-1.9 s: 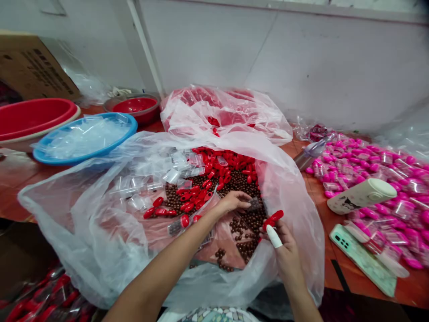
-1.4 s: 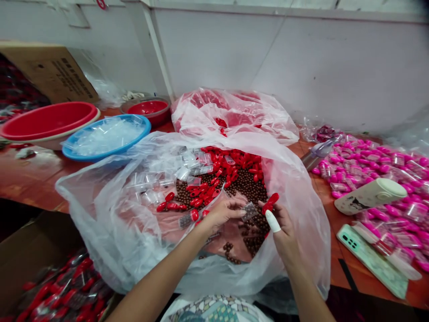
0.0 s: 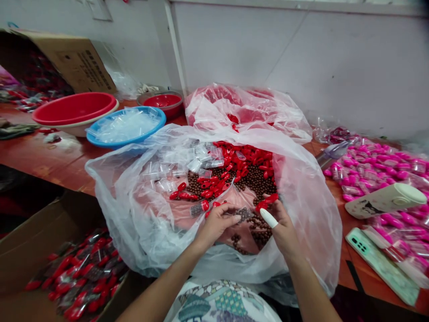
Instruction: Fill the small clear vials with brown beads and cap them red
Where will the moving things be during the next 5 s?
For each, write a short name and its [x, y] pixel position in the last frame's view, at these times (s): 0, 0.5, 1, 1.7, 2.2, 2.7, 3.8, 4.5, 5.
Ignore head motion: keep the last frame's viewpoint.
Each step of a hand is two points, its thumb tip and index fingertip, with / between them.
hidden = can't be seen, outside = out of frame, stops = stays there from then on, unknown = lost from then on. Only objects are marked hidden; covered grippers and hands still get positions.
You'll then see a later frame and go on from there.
small clear vial: [244, 214] [241, 216] [240, 216] [243, 220] [230, 227] [235, 230] [230, 235] [229, 228] [229, 227]
red vial cap: [266, 202] [250, 209] [248, 210] [248, 213] [234, 216] [239, 218] [233, 223] [236, 222] [234, 217]
left hand: [242, 219]/[241, 210] [241, 220]/[240, 211] [241, 221]/[238, 213] [243, 222]/[241, 216] [229, 206]/[235, 203] [234, 207]/[243, 208] [231, 212]/[244, 218] [241, 231]/[240, 213] [239, 229]/[234, 204]
right hand: [263, 212]/[265, 197] [256, 218]/[252, 208] [250, 221]/[248, 205] [240, 233]/[246, 210] [247, 230]/[246, 220] [235, 240]/[239, 212] [232, 244]/[232, 217] [238, 234]/[246, 201] [233, 242]/[236, 214]

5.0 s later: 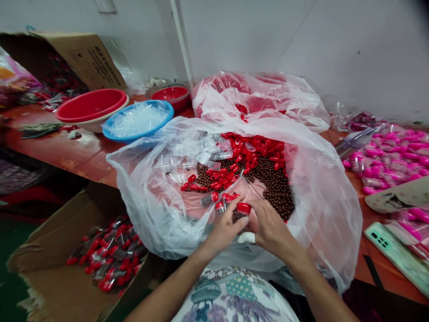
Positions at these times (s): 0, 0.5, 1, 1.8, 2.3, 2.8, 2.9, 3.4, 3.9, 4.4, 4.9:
small clear vial: [239, 216] [242, 224] [240, 229] [231, 209] [226, 207] [230, 214] [227, 216] hidden hidden hidden hidden
red vial cap: [244, 207] [244, 212] [242, 218] [231, 200] [220, 200] [227, 205] [225, 206] hidden hidden hidden hidden
bunch of red-capped filled vials: [223, 202] [223, 202] [223, 202] [220, 206] [219, 208] [223, 215] [221, 216] [150, 227] [58, 275] hidden hidden
left hand: [249, 219]/[244, 195] [240, 204]/[244, 199] [239, 211]/[244, 203] [221, 219]/[213, 195] [218, 212]/[213, 201] [223, 215]/[214, 202] [227, 215]/[219, 198] [156, 234]/[151, 207] [73, 233]/[54, 232] [171, 181]/[178, 175] [191, 223]/[199, 200]
right hand: [243, 231]/[246, 205] [242, 231]/[243, 215] [237, 237]/[240, 220] [229, 215]/[232, 191] [231, 213]/[225, 195] [231, 221]/[232, 197] [227, 224]/[230, 198] [166, 239]/[164, 201] [103, 285]/[83, 255] [229, 216]/[219, 211] [261, 272]/[237, 242]

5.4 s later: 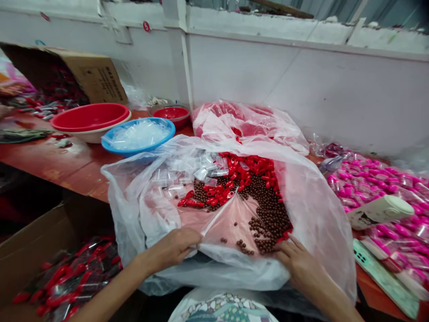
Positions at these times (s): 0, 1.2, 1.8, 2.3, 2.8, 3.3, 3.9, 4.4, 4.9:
large translucent plastic bag: [231, 220] [242, 216] [233, 218] [247, 215] [241, 212] stops
small clear vial: hidden hidden hidden hidden hidden [198, 188] [203, 210] [217, 204] [225, 199]
left hand: [196, 247]/[201, 251] [218, 232]/[214, 237] [218, 247]/[214, 248] [224, 266]/[230, 265] [210, 196]/[217, 196] [202, 190]/[204, 185] [201, 211]/[201, 208] [217, 204]/[214, 204] [225, 200]/[224, 197]
right hand: [287, 261]/[272, 257] [309, 250]/[298, 253] [308, 284]/[288, 272] [282, 275]/[251, 263] [265, 244]/[246, 241] [225, 202]/[222, 201] [241, 203]/[239, 201] [239, 207]/[236, 200] [244, 201]/[243, 194]

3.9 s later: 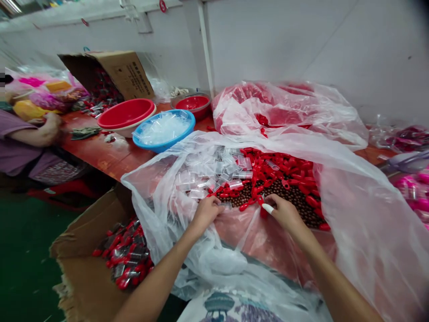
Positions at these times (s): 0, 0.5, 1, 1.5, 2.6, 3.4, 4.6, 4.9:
small clear vial: [223, 207] [238, 202] [247, 198] [244, 206] [245, 223] [242, 234] [256, 238] [284, 249]
red vial cap: [261, 201] [262, 204] [270, 199] [261, 202] [254, 213] [247, 221] [259, 225] [278, 237]
left hand: [222, 209]/[221, 206] [238, 202]/[235, 202] [247, 199]/[246, 195] [244, 212]/[242, 205] [251, 227]/[250, 215] [241, 211]/[250, 207] [242, 210]/[249, 209] [212, 187]/[219, 183]
right hand: [266, 205]/[264, 202] [263, 209]/[260, 199] [270, 203]/[269, 194] [268, 202]/[263, 196] [252, 234]/[254, 210] [259, 225]/[260, 215] [259, 246]/[259, 227] [283, 245]/[275, 226]

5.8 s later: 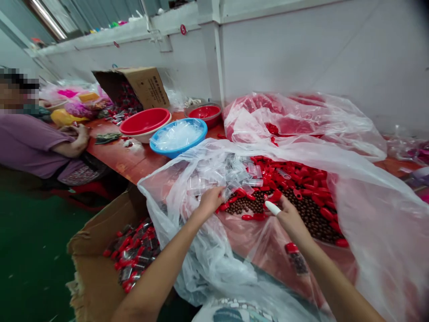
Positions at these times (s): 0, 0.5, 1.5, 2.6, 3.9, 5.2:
small clear vial: [225, 193] [225, 212] [252, 208] [264, 236] [268, 243] [268, 255]
red vial cap: [274, 198] [295, 225] [281, 231] [276, 227] [276, 236] [270, 241]
left hand: [223, 199]/[226, 187] [229, 215]/[231, 211] [253, 208]/[252, 203] [269, 246]/[269, 231] [273, 250]/[273, 239] [265, 233]/[275, 240]
right hand: [267, 203]/[267, 200] [289, 232]/[287, 230] [286, 234]/[281, 223] [292, 251]/[274, 221] [271, 262]/[276, 231] [274, 264]/[266, 238]

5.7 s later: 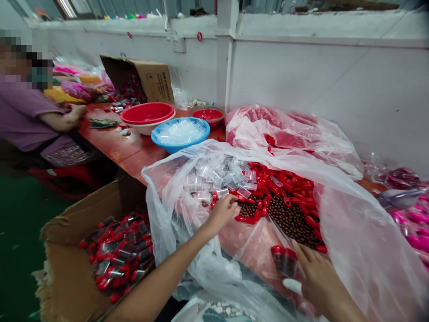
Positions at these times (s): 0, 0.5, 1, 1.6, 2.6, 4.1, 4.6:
small clear vial: hidden [225, 196] [228, 211] [246, 206] [252, 221] [248, 246] [254, 249]
red vial cap: hidden hidden [257, 196] [277, 225] [272, 222] [254, 235] [259, 236]
left hand: [236, 204]/[239, 201] [226, 199]/[228, 194] [225, 208]/[227, 205] [247, 206]/[246, 204] [253, 226]/[251, 220] [251, 228]/[256, 227] unknown
right hand: [293, 271]/[288, 244] [253, 218]/[241, 207] [258, 201]/[252, 197] [276, 229]/[274, 223] [275, 233]/[271, 229] [268, 245]/[266, 231] [255, 259]/[259, 230]

